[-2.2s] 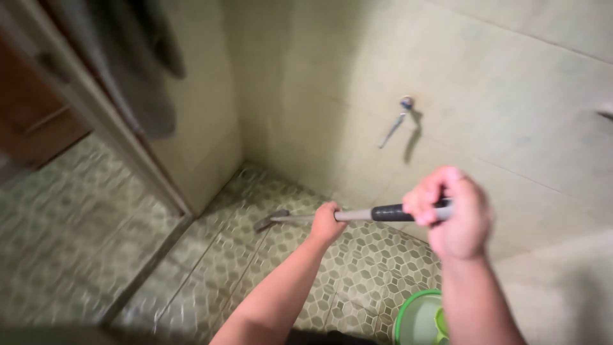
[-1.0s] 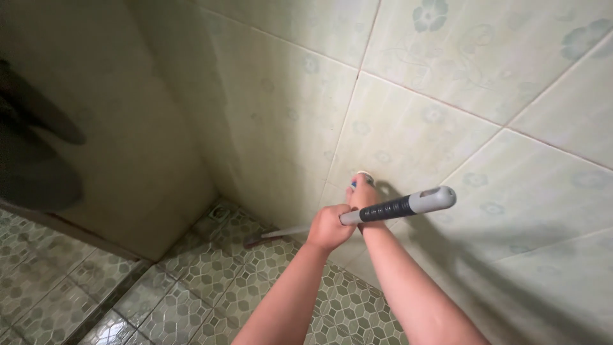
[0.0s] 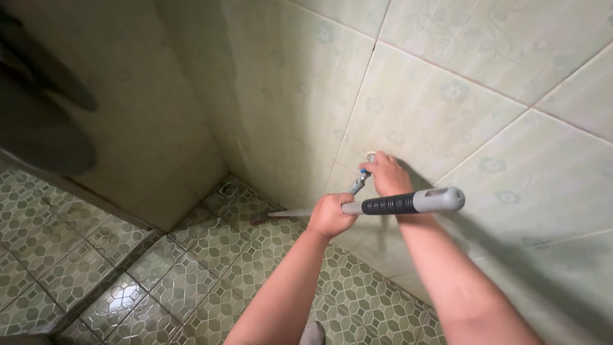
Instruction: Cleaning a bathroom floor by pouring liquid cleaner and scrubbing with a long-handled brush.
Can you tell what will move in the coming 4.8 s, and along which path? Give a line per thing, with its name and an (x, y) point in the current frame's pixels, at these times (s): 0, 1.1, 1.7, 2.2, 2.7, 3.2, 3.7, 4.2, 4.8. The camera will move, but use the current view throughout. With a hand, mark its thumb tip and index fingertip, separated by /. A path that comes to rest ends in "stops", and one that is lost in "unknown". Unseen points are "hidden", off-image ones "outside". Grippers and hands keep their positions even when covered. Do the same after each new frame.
long-handled scrub brush: (330, 210) (295, 282) outside outside outside outside outside outside outside
metal tap with blue handle: (364, 172) (366, 116) stops
left hand: (355, 210)/(350, 212) (313, 279)/(315, 261) outside outside outside outside outside (254, 336)/(249, 317) outside
right hand: (369, 172)/(365, 168) outside outside outside outside outside outside outside outside

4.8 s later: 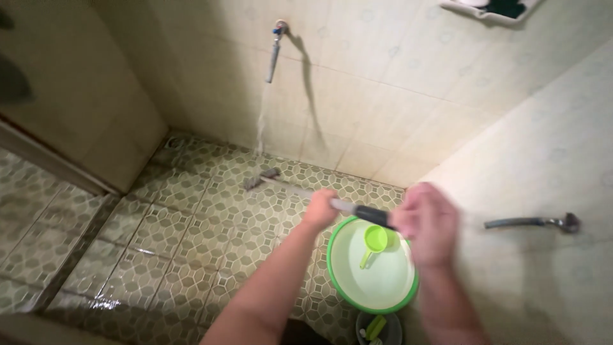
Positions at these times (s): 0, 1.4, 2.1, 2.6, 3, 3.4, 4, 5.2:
long-handled scrub brush: (324, 199) (327, 176) (256, 264) (163, 303) (100, 189) (137, 154) outside (41, 147)
left hand: (340, 208)/(338, 202) (333, 213)/(339, 205) (272, 318)/(271, 306) outside/(200, 341) (153, 254)/(156, 247) (182, 193)/(186, 191) outside (108, 183)/(107, 180)
right hand: (422, 191)/(411, 207) (320, 186)/(309, 198) outside outside/(7, 306) outside outside outside outside

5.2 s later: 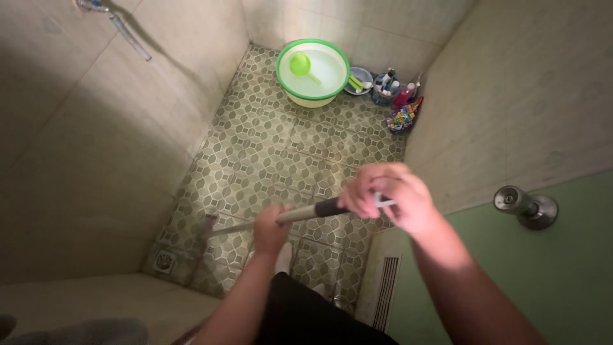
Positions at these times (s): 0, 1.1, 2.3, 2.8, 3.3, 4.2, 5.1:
long-handled scrub brush: (283, 218) (298, 184) (385, 276) outside outside outside outside
left hand: (290, 209)/(283, 217) (301, 188)/(302, 183) (382, 289)/(379, 287) outside outside outside outside
right hand: (376, 183)/(374, 209) (387, 202)/(370, 215) outside outside unknown

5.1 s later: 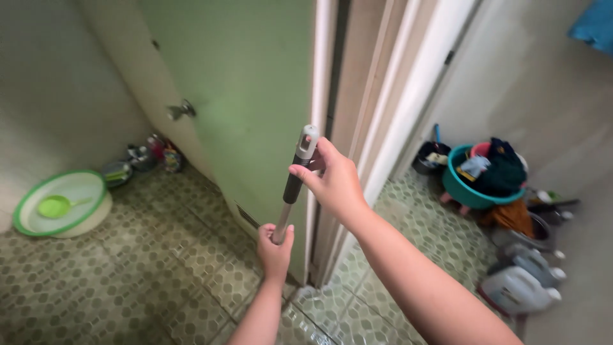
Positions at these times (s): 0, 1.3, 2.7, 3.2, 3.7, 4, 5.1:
long-handled scrub brush: (282, 228) (263, 177) (299, 204) (302, 213) (289, 215) stops
left hand: (290, 226)/(278, 229) (262, 179)/(263, 183) (306, 191)/(307, 183) (323, 198)/(310, 183) (375, 217)/(367, 196) (485, 272)/(479, 246) (596, 284)/(602, 278)
right hand: (291, 170)/(304, 145) (252, 172)/(266, 127) (285, 202)/(313, 160) (300, 204)/(329, 170) (355, 209)/(380, 183) (466, 249)/(488, 229) (602, 278)/(604, 273)

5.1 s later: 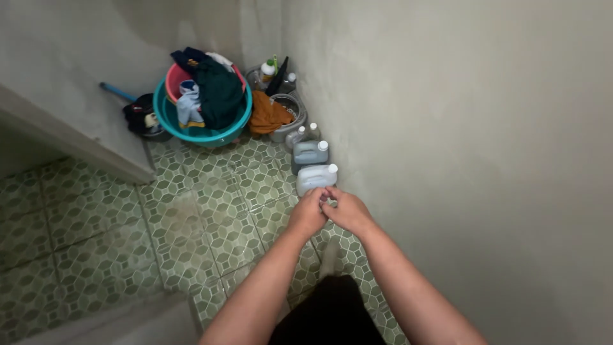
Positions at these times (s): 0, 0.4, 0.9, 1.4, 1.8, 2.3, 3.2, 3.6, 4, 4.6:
translucent jug of pink cleaner: (315, 180) (315, 180) (315, 191) (311, 197) (304, 197) (291, 208) (231, 267) outside outside outside
white screw cap: (332, 169) (332, 169) (332, 183) (330, 180) (331, 176) (334, 209) hidden hidden hidden outside
left hand: (327, 207)/(327, 194) (324, 188)/(319, 170) (319, 188)/(315, 175) (309, 196)/(309, 191) (308, 196)/(302, 190) (300, 193)/(291, 198) (232, 278)/(243, 261) outside unknown
right hand: (324, 206)/(324, 189) (329, 185)/(333, 174) (330, 190)/(332, 174) (328, 185)/(327, 177) (325, 180)/(325, 174) (329, 197)/(323, 197) (262, 309)/(251, 268) outside outside outside

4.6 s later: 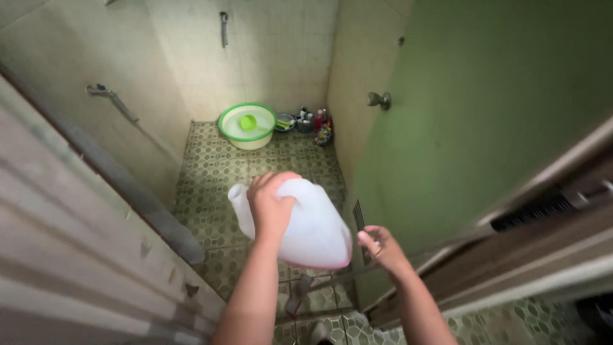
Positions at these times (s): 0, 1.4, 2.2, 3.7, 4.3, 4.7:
translucent jug of pink cleaner: (300, 225) (300, 92) (284, 57) (201, 34) (198, 37) (208, 57)
white screw cap: (376, 247) hidden (320, 66) (220, 23) (198, 24) (190, 38)
left hand: (288, 197)/(295, 179) (272, 65)/(267, 54) (253, 47)/(244, 45) (183, 39)/(174, 42) (200, 42)/(197, 46) (228, 70)/(224, 73)
right hand: (362, 234)/(367, 232) (319, 122)/(329, 119) (307, 66)/(313, 62) (219, 30)/(209, 26) (202, 31)/(188, 29) (199, 45)/(181, 45)

